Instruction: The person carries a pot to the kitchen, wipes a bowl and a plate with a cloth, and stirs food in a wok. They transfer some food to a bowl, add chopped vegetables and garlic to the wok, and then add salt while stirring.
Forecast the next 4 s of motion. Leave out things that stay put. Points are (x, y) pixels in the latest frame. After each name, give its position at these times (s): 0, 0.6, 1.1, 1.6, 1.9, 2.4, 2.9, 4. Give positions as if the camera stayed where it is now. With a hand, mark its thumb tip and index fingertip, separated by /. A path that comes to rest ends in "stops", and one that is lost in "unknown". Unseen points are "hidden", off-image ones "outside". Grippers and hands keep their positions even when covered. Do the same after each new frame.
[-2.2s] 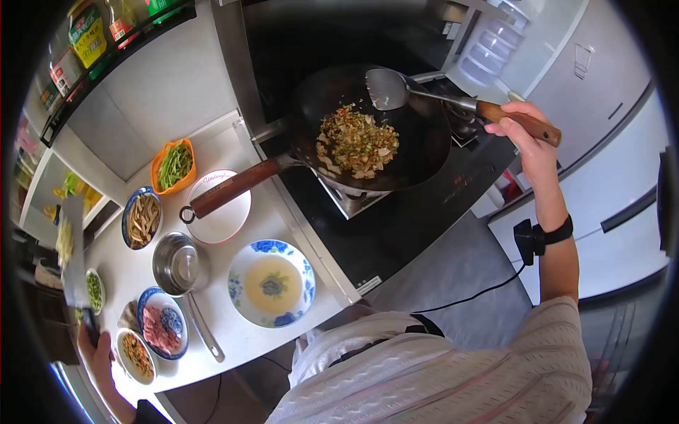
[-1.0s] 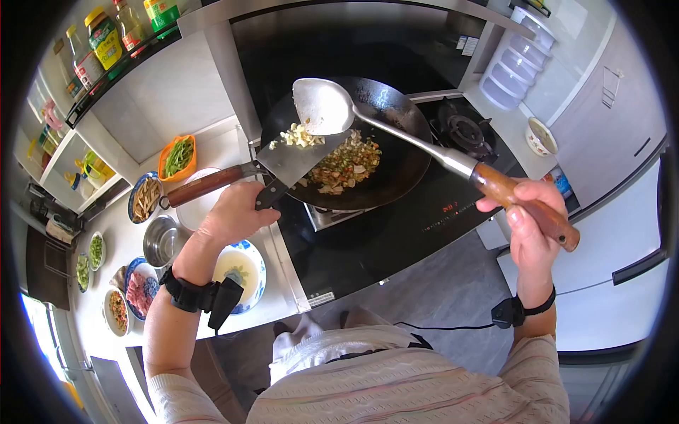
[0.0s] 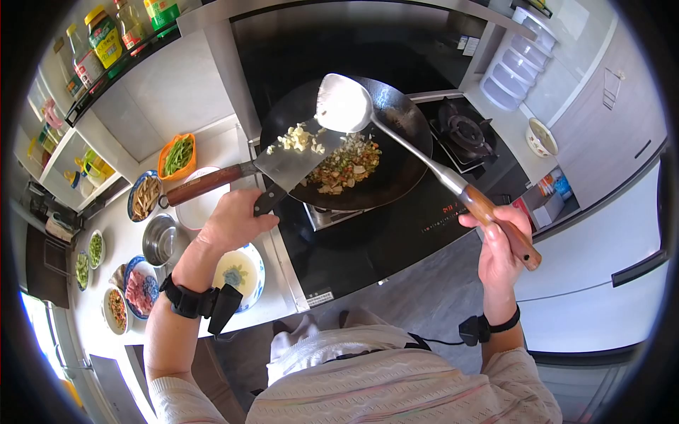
metal spatula with wooden handle: (424, 159) (438, 163) (432, 164) (438, 167) (444, 170) (430, 156) (403, 148) (403, 161)
cleaver with black handle: (294, 159) (300, 164) (303, 169) (294, 172) (287, 169) (273, 175) (96, 236) (92, 247)
chopped garlic: (298, 139) (299, 145) (300, 152) (290, 155) (281, 151) (275, 154) (112, 207) (102, 237)
left hand: (273, 221)/(261, 209) (274, 227)/(261, 217) (274, 237)/(262, 223) (266, 240)/(256, 228) (260, 239)/(248, 228) (246, 254)/(237, 240) (111, 295)/(107, 285) (100, 279)/(98, 278)
right hand: (492, 228)/(499, 209) (492, 223)/(499, 207) (489, 223)/(495, 207) (503, 228)/(508, 209) (501, 227)/(507, 210) (496, 215)/(500, 197) (471, 186)/(471, 170) (443, 183)/(452, 168)

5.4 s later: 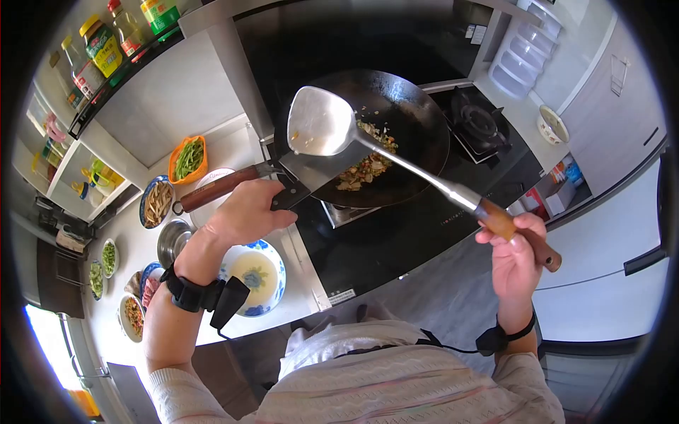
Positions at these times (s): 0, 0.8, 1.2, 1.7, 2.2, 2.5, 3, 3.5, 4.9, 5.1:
metal spatula with wooden handle: (424, 176) (438, 179) (442, 165) (430, 161) (439, 149) (439, 142) (429, 109) (418, 75) (403, 74) (359, 104)
cleaver with black handle: (316, 170) (310, 173) (307, 176) (220, 187) (103, 305) (113, 319) (119, 309) stops
left hand: (292, 219)/(281, 202) (293, 230)/(279, 216) (279, 242)/(267, 228) (189, 278)/(181, 258) (114, 342)/(112, 341) (128, 347)/(128, 348) (129, 342)/(122, 341) (160, 290)/(151, 278) (184, 210)/(176, 193) (185, 210)/(177, 193)
right hand: (516, 238)/(517, 215) (512, 235)/(513, 216) (513, 222)/(516, 205) (495, 203)/(496, 190) (508, 159)/(503, 151) (504, 145)/(502, 136) (485, 73)/(486, 72) (454, 50)/(450, 49) (439, 57)/(437, 56) (403, 85)/(400, 80)

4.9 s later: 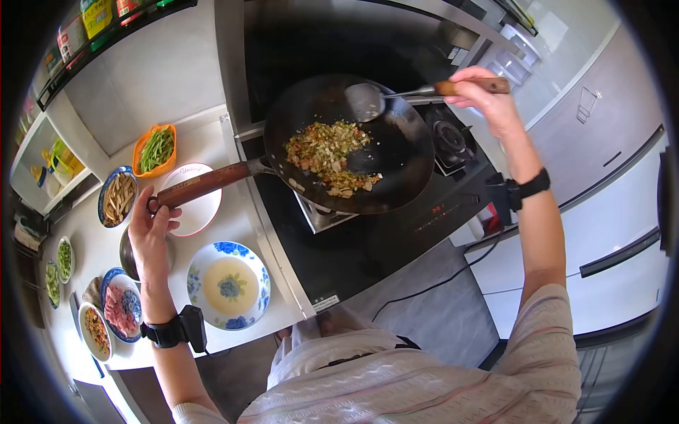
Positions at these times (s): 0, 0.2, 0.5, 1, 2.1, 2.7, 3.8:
metal spatula with wooden handle: (422, 91) (393, 114) (413, 120) (415, 148) (449, 138) (420, 142) (458, 120)
white bowl of chopped mixed vegetables: (95, 332) (95, 332) (95, 332) (95, 332) (95, 332) (95, 332) (132, 232)
right hand: (460, 84)/(455, 81) (441, 105)/(436, 100) (464, 120)/(459, 111) (485, 150)/(479, 137) (500, 137)/(495, 134) (495, 144)/(491, 139) (547, 174)/(542, 160)

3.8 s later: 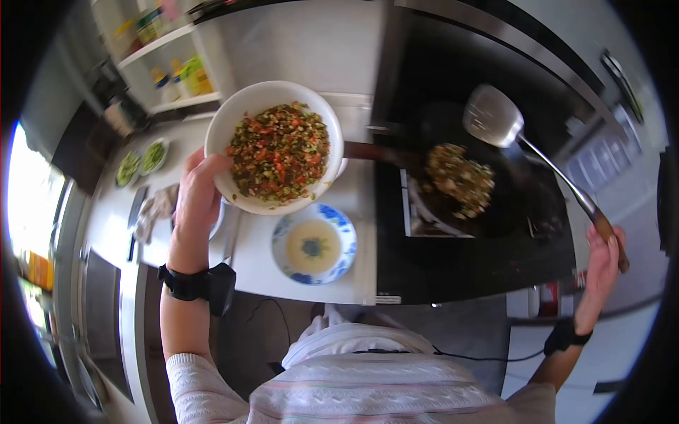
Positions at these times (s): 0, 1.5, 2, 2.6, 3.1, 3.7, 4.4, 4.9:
metal spatula with wooden handle: (557, 173) (536, 196) (528, 205) (535, 206) (537, 191) (549, 204) (537, 199) (526, 160)
white bowl of chopped mixed vegetables: (275, 146) (438, 117) (440, 109) (430, 109) (424, 100) (437, 119) (384, 100) (153, 195)
left hand: (225, 158)/(235, 145) (429, 117)/(424, 120) (437, 115)/(428, 114) (412, 109)/(409, 112) (402, 103)/(401, 110) (414, 116)/(416, 124) (347, 103)/(352, 111) (125, 220)/(135, 216)
right hand: (612, 240)/(612, 226) (580, 238)/(580, 229) (576, 254)/(576, 246) (585, 242)/(582, 234) (590, 229)/(588, 220) (592, 248)/(591, 239) (580, 208)/(577, 204) (576, 154)/(572, 150)

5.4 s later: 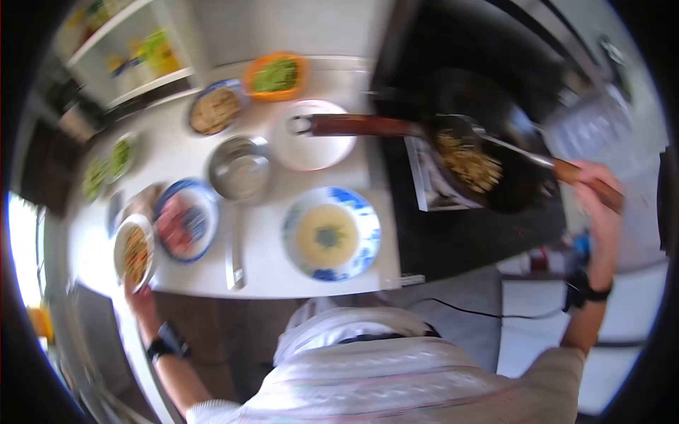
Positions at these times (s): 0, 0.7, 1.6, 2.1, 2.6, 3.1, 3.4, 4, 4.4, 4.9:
metal spatula with wooden handle: (530, 157) (486, 199) (486, 199) (486, 199) (486, 199) (486, 199) (486, 199) (486, 199) (486, 199) (478, 184)
white bowl of chopped mixed vegetables: (135, 252) (136, 217) stops
salt jar with blue rim: (122, 77) (122, 77) (122, 77) (122, 77) (122, 77) (122, 77) (122, 77) (131, 75) (128, 75) (106, 89)
yellow jar lid with spoon: (115, 63) (115, 63) (115, 63) (115, 63) (115, 63) (115, 63) (115, 63) (119, 63) (117, 62) (93, 74)
left hand: (125, 277)/(128, 270) (130, 267)/(132, 260) (246, 344)/(246, 337) (232, 346)/(232, 339) (232, 346)/(232, 339) (121, 325)/(119, 309) (66, 183)/(68, 168) (126, 75)/(109, 77) (131, 69)/(129, 67) (111, 83)/(104, 83)
right hand: (582, 185)/(582, 176) (494, 266)/(497, 255) (442, 276)/(442, 275) (442, 277)/(442, 273) (442, 276)/(444, 272) (452, 287)/(459, 278) (452, 299)/(455, 293) (440, 322)/(440, 323) (481, 299)/(504, 283) (464, 245)/(487, 212)

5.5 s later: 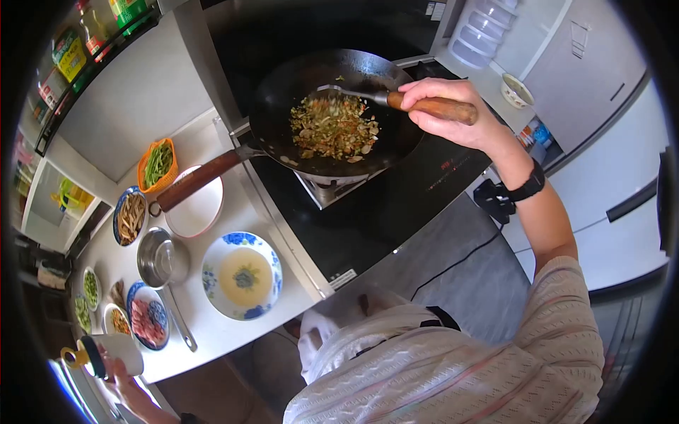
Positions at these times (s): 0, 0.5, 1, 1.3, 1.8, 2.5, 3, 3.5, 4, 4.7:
metal spatula with wooden handle: (387, 99) (426, 115) (425, 103) (412, 97) (406, 79) (393, 136) stops
salt jar with blue rim: (115, 356) (198, 336) (240, 284) (260, 271) (279, 265) (335, 247) (330, 255) (332, 232) (333, 205) (306, 195)
yellow jar lid with spoon: (76, 356) (148, 337) (213, 272) (243, 253) (265, 241) (365, 235) (415, 245) (391, 226) (403, 193) (374, 104)
left hand: (110, 349)/(98, 337) (212, 350)/(166, 324) (270, 301)/(223, 263) (293, 288)/(244, 250) (309, 278)/(258, 238) (354, 269)/(325, 220) (337, 264)/(316, 223) (330, 251)/(317, 208) (342, 228)/(319, 178) (325, 214)/(288, 172)
right hand: (419, 112)/(414, 102) (476, 101)/(470, 103) (473, 83)/(467, 85) (460, 77)/(454, 78) (450, 82)/(445, 76) (393, 235)/(378, 213) (444, 249)/(462, 235) (415, 214)/(423, 218) (432, 170)/(430, 192) (396, 89)/(398, 102)

